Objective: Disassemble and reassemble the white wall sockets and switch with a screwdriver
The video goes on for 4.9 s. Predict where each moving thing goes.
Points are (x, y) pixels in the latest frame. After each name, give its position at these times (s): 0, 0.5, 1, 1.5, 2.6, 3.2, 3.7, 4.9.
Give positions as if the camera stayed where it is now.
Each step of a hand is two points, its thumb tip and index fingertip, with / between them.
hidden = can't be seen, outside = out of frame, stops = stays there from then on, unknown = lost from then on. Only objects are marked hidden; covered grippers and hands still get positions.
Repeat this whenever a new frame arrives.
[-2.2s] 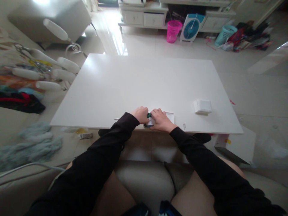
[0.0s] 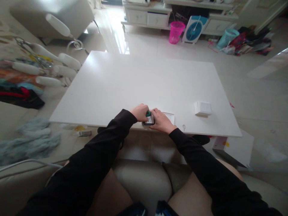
green-handled screwdriver: (148, 113) (147, 113) (146, 111) (146, 110) (144, 100) (151, 109) (148, 117) (140, 98)
white socket module with black back: (149, 119) (148, 119) (148, 117) (148, 118) (146, 117) (149, 120) (150, 117) (153, 106)
left hand: (145, 118)/(145, 118) (145, 118)/(145, 117) (144, 115)/(144, 115) (144, 113)/(145, 114) (148, 106)/(150, 101) (154, 114)/(153, 111) (145, 123)/(147, 116) (149, 101)/(149, 102)
right hand: (150, 126)/(148, 114) (147, 124)/(146, 113) (147, 123)/(145, 112) (148, 124)/(147, 114) (150, 111)/(152, 107) (169, 117)/(167, 119) (165, 117)/(164, 116) (158, 107)/(156, 105)

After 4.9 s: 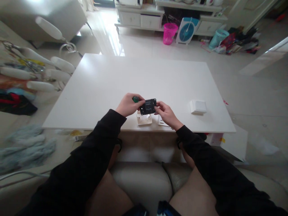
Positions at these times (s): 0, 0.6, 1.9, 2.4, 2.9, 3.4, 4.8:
green-handled screwdriver: (135, 99) (140, 115) (143, 122) (143, 122) (145, 123) (147, 121) (143, 106)
white socket module with black back: (148, 107) (157, 105) (147, 111) stops
white socket mounting box: (144, 119) (144, 119) (145, 117) (147, 118) (148, 118) (150, 117) (146, 118)
left hand: (145, 102)/(145, 103) (137, 119)/(140, 119) (141, 125)/(142, 125) (141, 126)/(142, 125) (142, 127)/(143, 125) (144, 125)/(149, 122) (144, 108)/(146, 109)
right hand: (153, 108)/(152, 106) (161, 105)/(161, 106) (150, 109)/(147, 109) (158, 107)/(155, 105) (163, 122)/(163, 120) (163, 120)/(163, 120) (165, 125)/(162, 114)

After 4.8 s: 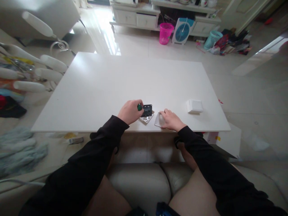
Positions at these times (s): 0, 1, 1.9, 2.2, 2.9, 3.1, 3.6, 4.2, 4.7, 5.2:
green-handled screwdriver: (140, 107) (130, 99) (140, 110) (158, 99) (179, 94) (180, 93) (177, 94) (179, 96) (178, 98) (194, 105)
white socket module with black back: (147, 110) (147, 110) (147, 110) (147, 110) (146, 110) (143, 108) (122, 97) (113, 94) (107, 89) (107, 89)
white socket mounting box: (146, 118) (146, 118) (146, 118) (146, 118) (148, 115) (145, 113) (123, 103) (114, 99) (109, 94) (109, 94)
white square socket cover frame: (161, 120) (143, 111) (145, 112) (146, 112) (147, 111) (144, 109) (122, 99) (113, 96) (108, 90) (108, 90)
left hand: (141, 109)/(143, 109) (134, 100)/(136, 100) (140, 91)/(139, 101) (147, 101)/(149, 104) (148, 122)/(147, 124) (145, 119)/(143, 121) (127, 107)/(126, 108) (123, 110)/(122, 105) (121, 109)/(119, 102) (140, 116)/(141, 111)
right hand: (162, 126)/(160, 114) (147, 108)/(146, 111) (141, 116)/(141, 112) (155, 101)/(156, 103) (177, 90)/(176, 96) (177, 90)/(176, 96) (175, 92)/(174, 97) (177, 94)/(176, 98) (174, 98)/(175, 102) (189, 105)/(192, 101)

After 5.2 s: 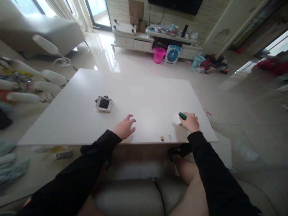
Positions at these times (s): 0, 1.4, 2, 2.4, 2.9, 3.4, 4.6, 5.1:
green-handled screwdriver: (184, 117) (155, 126) (161, 115) (159, 126) (166, 116) (162, 112) (162, 119) (152, 122)
white wall switch with box: (184, 120) (144, 131) (141, 131) (142, 131) (139, 129) stops
white square switch cover frame: hidden (146, 130) (146, 116) (157, 123) (157, 126) stops
left hand: (134, 128)/(135, 123) (142, 138)/(142, 127) (144, 133)/(143, 114) (142, 139)/(143, 128) (140, 137)/(139, 127) stops
right hand: (179, 117)/(182, 114) (157, 129)/(155, 129) (152, 118)/(154, 119) (162, 127)/(160, 128) (160, 119)/(159, 117) (159, 113)/(162, 113) (158, 116)/(162, 118) (146, 124)/(150, 122)

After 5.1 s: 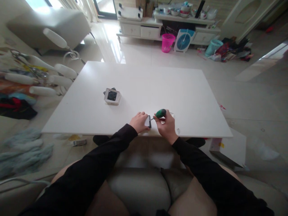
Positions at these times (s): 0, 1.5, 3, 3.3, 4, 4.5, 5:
green-handled screwdriver: (160, 114) (162, 116) (164, 117) (171, 113) (171, 119) (168, 114) (167, 114)
right hand: (154, 116)/(158, 115) (155, 118)/(160, 117) (157, 119)/(162, 117) (167, 111)/(170, 112) (168, 113)/(172, 117) (163, 114)/(168, 114) (161, 115)/(166, 114)

